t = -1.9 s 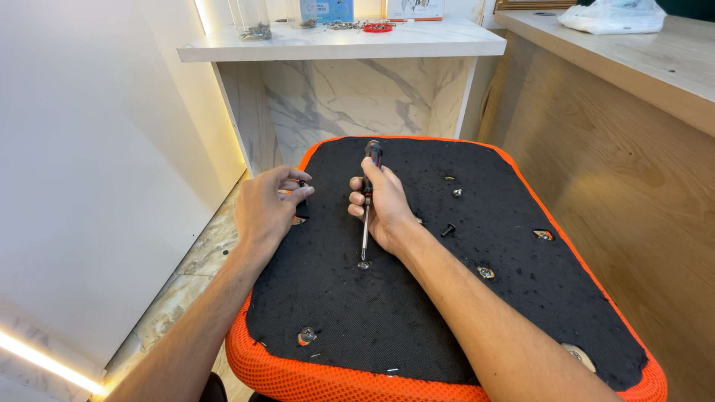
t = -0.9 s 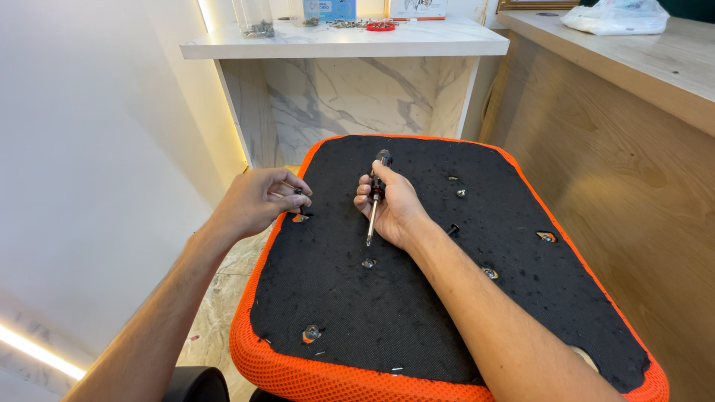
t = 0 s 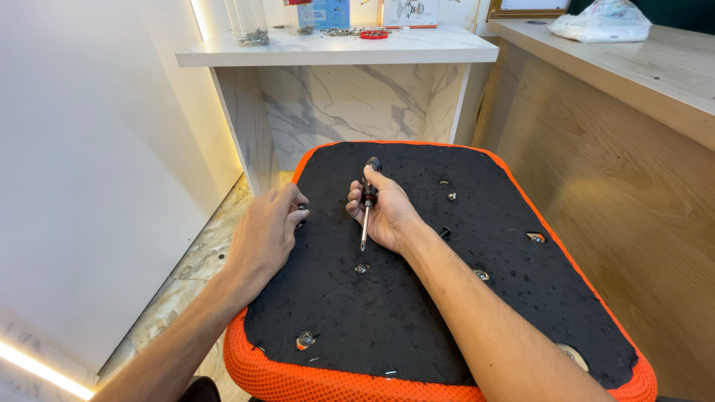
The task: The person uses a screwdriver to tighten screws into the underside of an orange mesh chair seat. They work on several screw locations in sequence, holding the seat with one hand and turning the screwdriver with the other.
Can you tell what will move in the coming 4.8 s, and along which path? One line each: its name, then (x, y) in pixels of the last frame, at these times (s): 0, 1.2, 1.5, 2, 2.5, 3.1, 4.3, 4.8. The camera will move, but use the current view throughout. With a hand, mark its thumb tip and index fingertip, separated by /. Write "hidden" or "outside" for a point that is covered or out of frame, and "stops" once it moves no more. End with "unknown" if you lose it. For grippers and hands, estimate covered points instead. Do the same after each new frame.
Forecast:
red and black screwdriver: (369, 197) (373, 185) (366, 178) (300, 90) (287, 130) (300, 134) (300, 127) (298, 127)
left hand: (302, 210)/(299, 204) (309, 206)/(307, 198) (311, 206)/(308, 197) (317, 210)/(317, 198) (314, 207)/(313, 198) stops
right hand: (369, 165)/(360, 183) (378, 159)/(386, 147) (366, 161)/(392, 115) (287, 95)/(301, 19) (275, 138)/(271, 75) (290, 137)/(291, 70) (288, 134)/(286, 61) (283, 137)/(279, 61)

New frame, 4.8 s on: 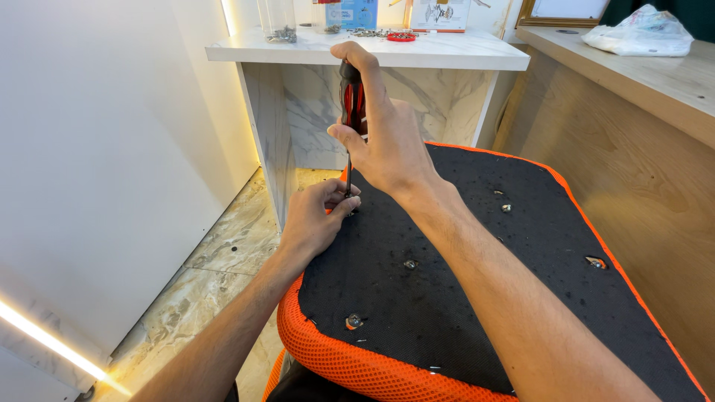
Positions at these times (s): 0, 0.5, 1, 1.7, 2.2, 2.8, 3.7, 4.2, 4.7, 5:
red and black screwdriver: (353, 121) (341, 120) (348, 121) (329, 108) (337, 112) (356, 119) (371, 123) (359, 126) (362, 122) (367, 125)
left hand: (355, 199)/(355, 191) (357, 196)/(354, 194) (360, 202)/(359, 193) (357, 201)/(360, 192) (357, 203)/(362, 193) (353, 201)/(354, 190) (354, 190)/(350, 188) (351, 192)/(349, 178) (355, 193)/(352, 188) (355, 194)/(353, 190)
right hand: (334, 129)/(344, 53) (323, 129)/(330, 53) (334, 131)/(342, 55) (321, 120)/(320, 49) (329, 120)/(333, 45) (333, 115)/(356, 50) (373, 131)/(358, 111) (346, 134)/(339, 123) (355, 130)/(353, 124) (366, 132)/(347, 113)

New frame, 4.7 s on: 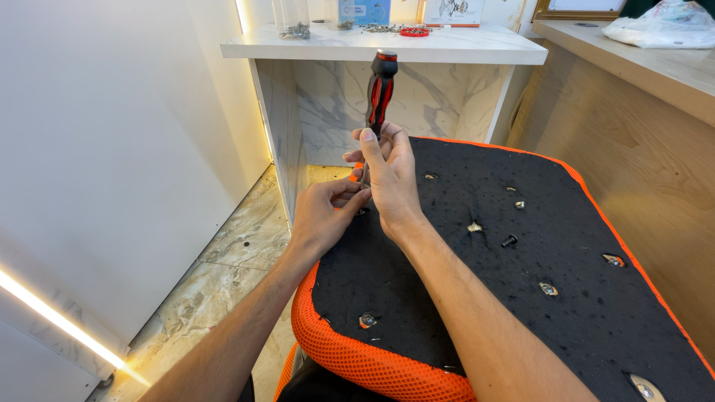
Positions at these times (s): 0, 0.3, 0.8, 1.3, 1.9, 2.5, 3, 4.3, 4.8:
red and black screwdriver: (375, 121) (380, 124) (347, 127) (374, 121) (380, 121) (368, 123) (381, 127) (389, 125) (372, 123)
right hand: (368, 129)/(366, 123) (379, 131)/(360, 111) (375, 136)/(349, 131) (367, 138)/(364, 128) (384, 131)/(361, 121) (371, 133)/(347, 132) (367, 133)/(370, 134) (392, 128)/(370, 121) (380, 129)/(356, 121)

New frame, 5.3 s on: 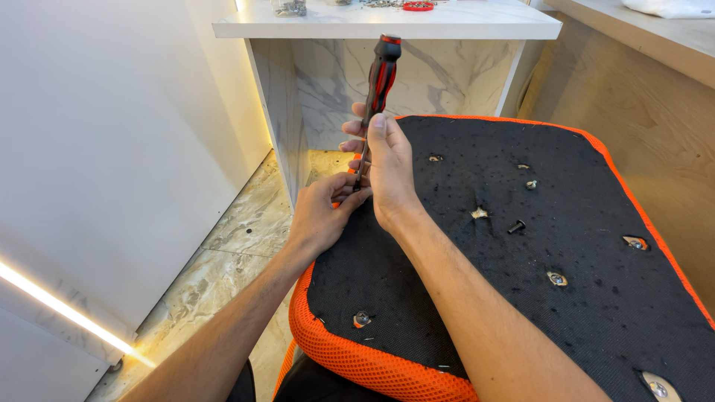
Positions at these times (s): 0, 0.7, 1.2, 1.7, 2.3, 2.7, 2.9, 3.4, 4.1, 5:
red and black screwdriver: (373, 108) (354, 105) (362, 103) (370, 99) (375, 101) (371, 104) (372, 97) (354, 88) (373, 103) (373, 108)
right hand: (377, 116)/(357, 110) (352, 114)/(342, 108) (373, 102)/(344, 109) (378, 100)/(351, 102) (382, 103)/(358, 113) (383, 102)/(352, 109) (371, 104)/(350, 111) (361, 105)/(347, 106) (364, 101)/(354, 109) (391, 99)/(356, 103)

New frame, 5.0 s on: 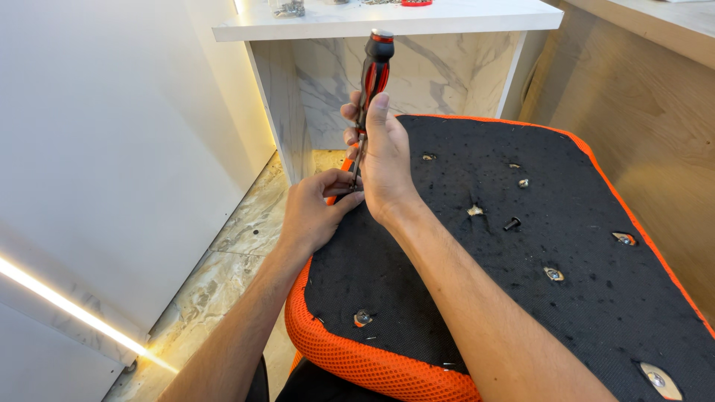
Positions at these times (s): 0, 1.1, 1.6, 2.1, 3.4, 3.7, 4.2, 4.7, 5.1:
red and black screwdriver: (366, 103) (388, 95) (373, 87) (368, 101) (371, 97) (365, 106) (369, 107) (361, 102) (382, 106)
left hand: (362, 195)/(356, 180) (378, 218)/(334, 181) (379, 217)/(345, 185) (378, 218)/(343, 186) (376, 221)/(344, 167) (371, 217)/(351, 179) (371, 217)/(347, 180) (374, 215)/(345, 179) (376, 215)/(351, 191)
right hand: (383, 93)/(349, 99) (383, 92)/(364, 92) (376, 92)/(345, 94) (368, 95)/(347, 93) (367, 100)/(352, 99) (381, 98)/(345, 99) (383, 99)/(352, 101) (362, 107)/(347, 100) (398, 99)/(364, 96)

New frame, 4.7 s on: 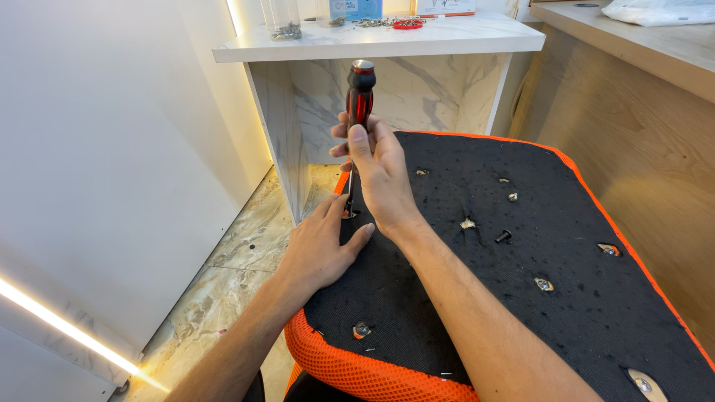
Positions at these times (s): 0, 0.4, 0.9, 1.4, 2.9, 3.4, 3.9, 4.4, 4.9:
red and black screwdriver: (357, 122) (377, 126) (363, 118) (369, 118) (373, 124) (371, 123) (375, 124) (375, 122) (344, 125)
left hand: (370, 229)/(342, 194) (372, 229)/(347, 206) (372, 226)/(344, 207) (369, 227)/(344, 210) (370, 228)/(329, 200) (369, 226)/(332, 200) (370, 227)/(331, 198) (366, 225)/(345, 190) (353, 214)/(345, 194)
right hand: (358, 127)/(343, 120) (392, 119)/(360, 117) (368, 121)/(348, 114) (362, 119)/(352, 120) (376, 127)/(352, 124) (373, 132)/(353, 125) (374, 127)/(358, 124) (376, 127)/(354, 123) (344, 135)/(330, 126)

